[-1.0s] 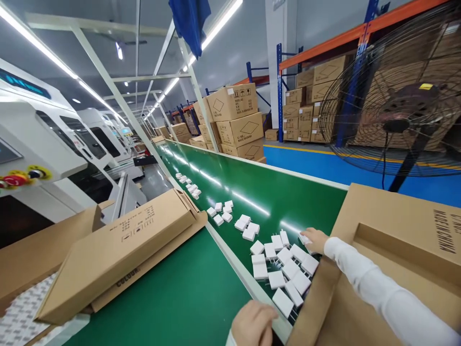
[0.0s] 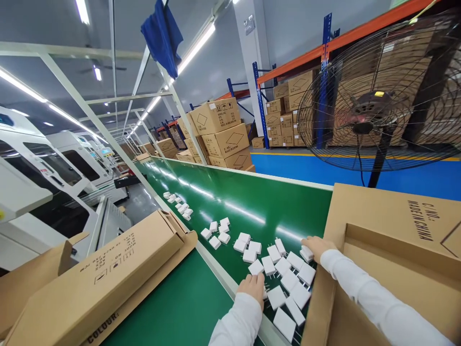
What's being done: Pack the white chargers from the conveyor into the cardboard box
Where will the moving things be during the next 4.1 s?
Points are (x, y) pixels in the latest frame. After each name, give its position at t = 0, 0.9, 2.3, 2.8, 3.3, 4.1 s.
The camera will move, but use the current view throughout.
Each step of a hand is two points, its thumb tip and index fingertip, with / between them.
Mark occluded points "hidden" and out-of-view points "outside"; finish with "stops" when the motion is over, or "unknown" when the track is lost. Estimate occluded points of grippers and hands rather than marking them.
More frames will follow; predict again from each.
bunch of white chargers: hidden (302, 333) outside outside outside outside
bunch of white chargers: (307, 253) outside outside outside outside outside
left hand: (257, 306)/(261, 279) (284, 294)/(301, 298) outside/(352, 344) outside outside/(314, 338) (290, 343)/(286, 318)
right hand: (318, 256)/(304, 251) outside/(333, 341) outside outside unknown

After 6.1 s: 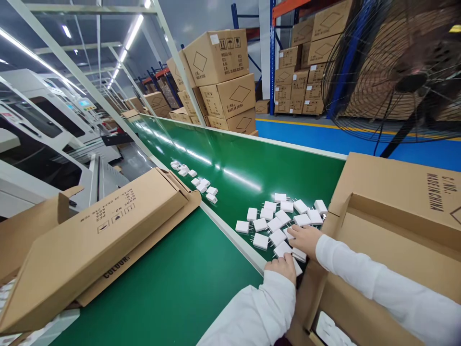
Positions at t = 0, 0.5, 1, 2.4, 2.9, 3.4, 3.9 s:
bunch of white chargers: (290, 258) (347, 318) (353, 335) outside outside outside hidden
left hand: (291, 272)/(287, 258) (323, 324)/(323, 285) outside/(343, 314) outside outside outside/(372, 339) (263, 256)/(278, 251)

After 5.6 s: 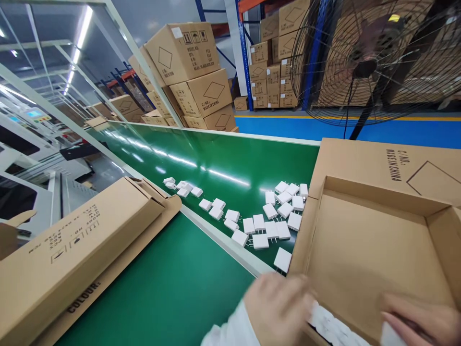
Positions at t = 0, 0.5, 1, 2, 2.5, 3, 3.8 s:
pair of white chargers: hidden (243, 240) (264, 245) (219, 220) (248, 271) (272, 286) (275, 309)
pair of white chargers: hidden hidden hidden (264, 216) (269, 214) (309, 248) (324, 317)
left hand: (299, 304)/(312, 299) (236, 244)/(244, 235) (265, 257)/(264, 239) (226, 230)/(225, 215) (255, 269)/(237, 253) (275, 294)/(269, 267) (295, 326)/(283, 292)

